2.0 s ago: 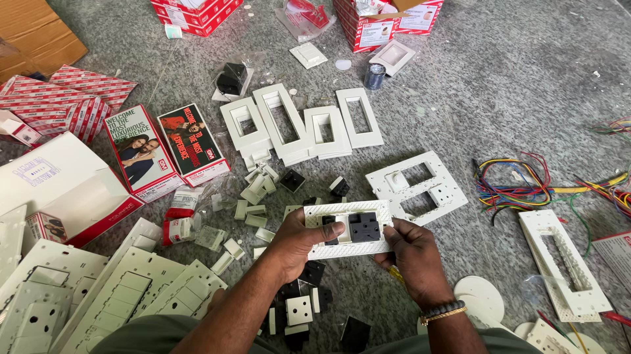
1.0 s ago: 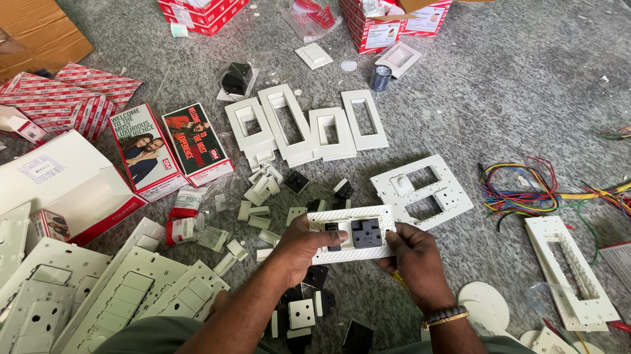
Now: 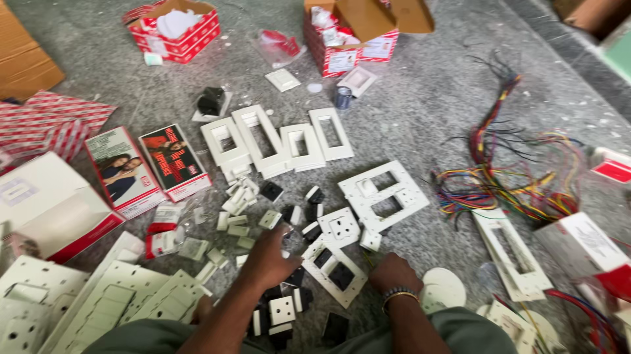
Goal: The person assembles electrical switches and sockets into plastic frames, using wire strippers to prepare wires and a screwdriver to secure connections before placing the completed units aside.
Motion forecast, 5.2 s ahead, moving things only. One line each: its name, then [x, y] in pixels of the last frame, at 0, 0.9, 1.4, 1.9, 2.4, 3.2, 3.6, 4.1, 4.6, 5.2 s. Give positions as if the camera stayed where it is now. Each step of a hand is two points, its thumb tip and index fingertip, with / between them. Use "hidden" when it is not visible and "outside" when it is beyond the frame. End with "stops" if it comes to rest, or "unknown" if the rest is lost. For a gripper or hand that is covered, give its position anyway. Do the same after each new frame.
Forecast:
short red wire: hidden hidden [365, 206] [318, 223] [338, 234] [260, 293] [271, 296] [355, 269] [453, 281] [335, 239]
bunch of short yellow, green and black wires: hidden [460, 207] [393, 189] [325, 218] [327, 245] [265, 219] [266, 214] [254, 222] [235, 235] [235, 235]
left hand: [301, 258]/[286, 226] [308, 247]/[301, 224] [350, 247]/[336, 203] [300, 246]/[308, 246] [327, 271]/[328, 270] [268, 232]/[276, 235] [271, 225]/[281, 234] [277, 221]/[254, 199] [337, 285]/[337, 282] [337, 259]/[343, 255]
right hand: [379, 272]/[385, 265] [449, 221]/[466, 228] [423, 223]/[418, 231] [363, 247]/[363, 245] [333, 262]/[332, 272] [272, 304]/[268, 315] [285, 309]/[281, 318] [350, 277]/[346, 270] [443, 296]/[441, 292] [467, 340]/[469, 331]

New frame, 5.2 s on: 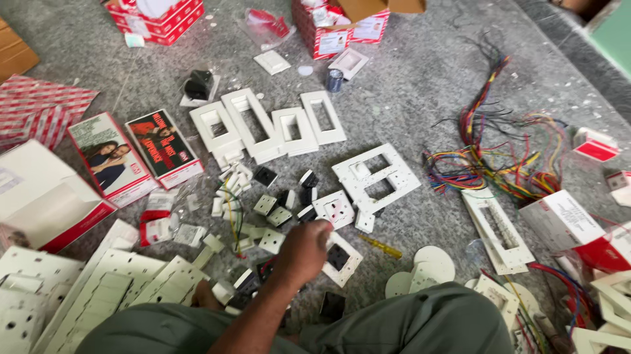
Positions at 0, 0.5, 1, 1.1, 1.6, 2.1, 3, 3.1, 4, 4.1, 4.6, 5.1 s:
short red wire: [326, 218] [313, 215] [293, 200] [263, 190] [230, 178] [251, 187] [277, 201] [288, 211] [287, 205] [294, 193] [297, 189] [299, 196]
red-handled pliers: hidden hidden hidden hidden hidden hidden [509, 333] [520, 339] [350, 204] [340, 206] [322, 220] [319, 216]
left hand: [329, 237]/[334, 233] [316, 225]/[316, 223] [292, 216]/[294, 213] [265, 210]/[271, 202] [235, 193]/[239, 188] [254, 199]/[260, 195] [279, 212]/[278, 208] [295, 225]/[290, 213] [301, 218]/[281, 210] [293, 202]/[284, 204] [293, 191]/[297, 191] [298, 200]/[298, 201]
right hand: [453, 308]/[455, 299] [447, 307]/[450, 296] [447, 314]/[454, 300] [452, 316]/[459, 301] [470, 328]/[479, 310] [478, 334]/[487, 312] [499, 344]/[501, 316] [523, 342]/[530, 316] [345, 248]/[342, 217] [340, 244]/[329, 231] [334, 270]/[314, 236] [331, 266]/[316, 239]

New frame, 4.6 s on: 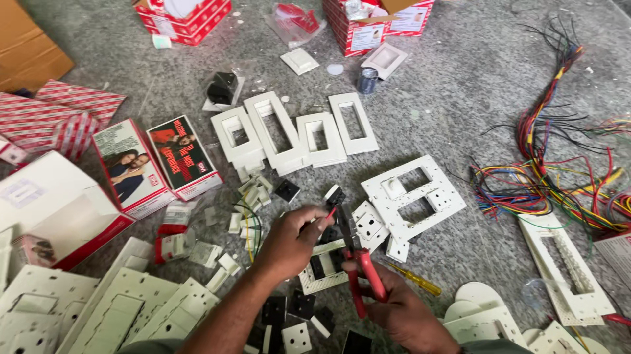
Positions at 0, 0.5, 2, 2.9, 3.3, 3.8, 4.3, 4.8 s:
short red wire: [328, 216] [330, 225] hidden [317, 234] [308, 294] [313, 306] [357, 270] [360, 271]
red-handled pliers: [356, 258] [353, 251] [345, 258] [372, 258] [447, 265] [462, 270] stops
left hand: [324, 220]/[329, 219] [330, 230]/[330, 231] [324, 237]/[320, 241] [349, 241]/[314, 246] [349, 246]/[349, 254] [362, 266]/[361, 287] [350, 275]/[348, 281] [357, 275]/[350, 274]
right hand: [368, 315]/[347, 271] [365, 309]/[349, 274] [361, 319]/[344, 289] [364, 312]/[357, 270] [417, 275]/[451, 262] [378, 274]/[377, 265] [380, 273]/[384, 286] [377, 272]/[381, 287]

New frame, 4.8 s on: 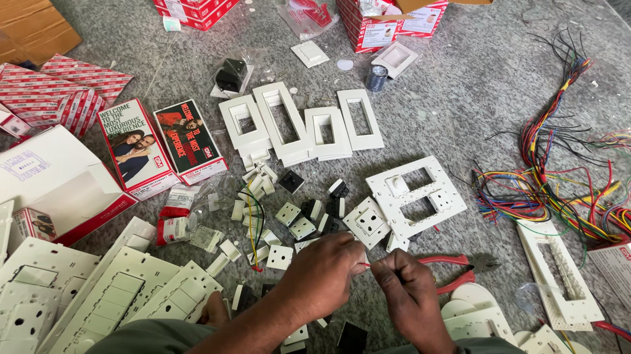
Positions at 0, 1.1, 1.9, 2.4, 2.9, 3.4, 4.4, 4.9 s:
white switch plate with black modules: [350, 250] [350, 250] [350, 250] [350, 250] [350, 250] [321, 254] hidden hidden
short red wire: [363, 265] [368, 273] [360, 271] [264, 269] [261, 272] [284, 293] [344, 236] [342, 245]
yellow screwdriver: [422, 269] [422, 269] [422, 269] [398, 276] [385, 247] [362, 245] [472, 284] [442, 271]
left hand: [361, 269]/[355, 268] [370, 280]/[360, 280] [355, 277]/[354, 278] [320, 243]/[328, 240] [322, 252]/[318, 247] [313, 248]/[315, 249] [346, 243]/[346, 240] [347, 254]/[353, 248]
right hand: [379, 268]/[382, 282] [382, 264]/[384, 272] [372, 265]/[372, 277] [420, 283]/[417, 266] [393, 252]/[397, 251] [353, 257]/[367, 235] [453, 255]/[480, 232] [431, 251]/[462, 215]

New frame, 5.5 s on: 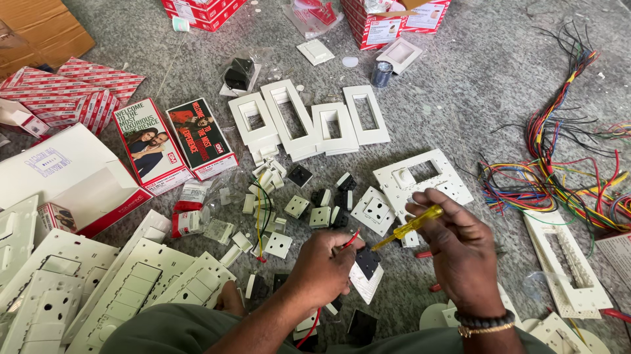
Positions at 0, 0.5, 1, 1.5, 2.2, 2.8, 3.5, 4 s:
white switch plate with black modules: [363, 267] [359, 261] [353, 253] [354, 252] [354, 252] [355, 254] [358, 246] [360, 204]
short red wire: [350, 242] [345, 240] [317, 290] [320, 289] [321, 290] [323, 289] [341, 233] [362, 236]
yellow screwdriver: [409, 227] [397, 221] [389, 221] [389, 218] [391, 215] [392, 218] [404, 237] [391, 272]
left hand: [355, 250]/[362, 249] [351, 245]/[357, 244] [347, 240]/[352, 240] [348, 239]/[352, 240] [348, 239]/[353, 239] [349, 239]/[353, 239] [347, 238]/[353, 236] [355, 247]/[357, 215]
right hand: [433, 225]/[432, 198] [413, 218]/[414, 194] [406, 211]/[403, 197] [406, 208]/[404, 194] [408, 213]/[405, 193] [402, 206]/[402, 193] [396, 218]/[394, 213] [374, 224]/[368, 229]

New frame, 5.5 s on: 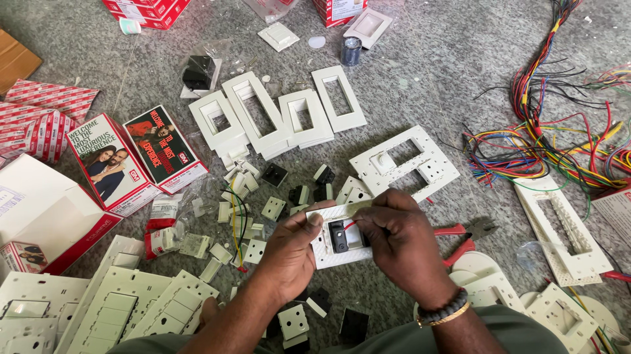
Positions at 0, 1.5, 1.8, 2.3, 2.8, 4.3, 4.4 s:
white switch plate with black modules: [347, 234] [343, 238] [342, 237] [344, 237] [344, 246] [304, 210] [300, 208]
short red wire: [350, 225] [348, 226] [348, 225] [352, 225] [364, 230] hidden hidden
left hand: [321, 219]/[333, 206] [330, 231]/[338, 206] [330, 231]/[329, 206] [332, 236]/[332, 205] [333, 241]/[325, 218] [307, 221]/[306, 186] [304, 221]/[305, 186]
right hand: [361, 224]/[359, 218] [351, 234]/[352, 227] [351, 232]/[354, 224] [354, 233]/[357, 224] [357, 238]/[356, 226] [372, 235]/[372, 225] [356, 234]/[358, 229]

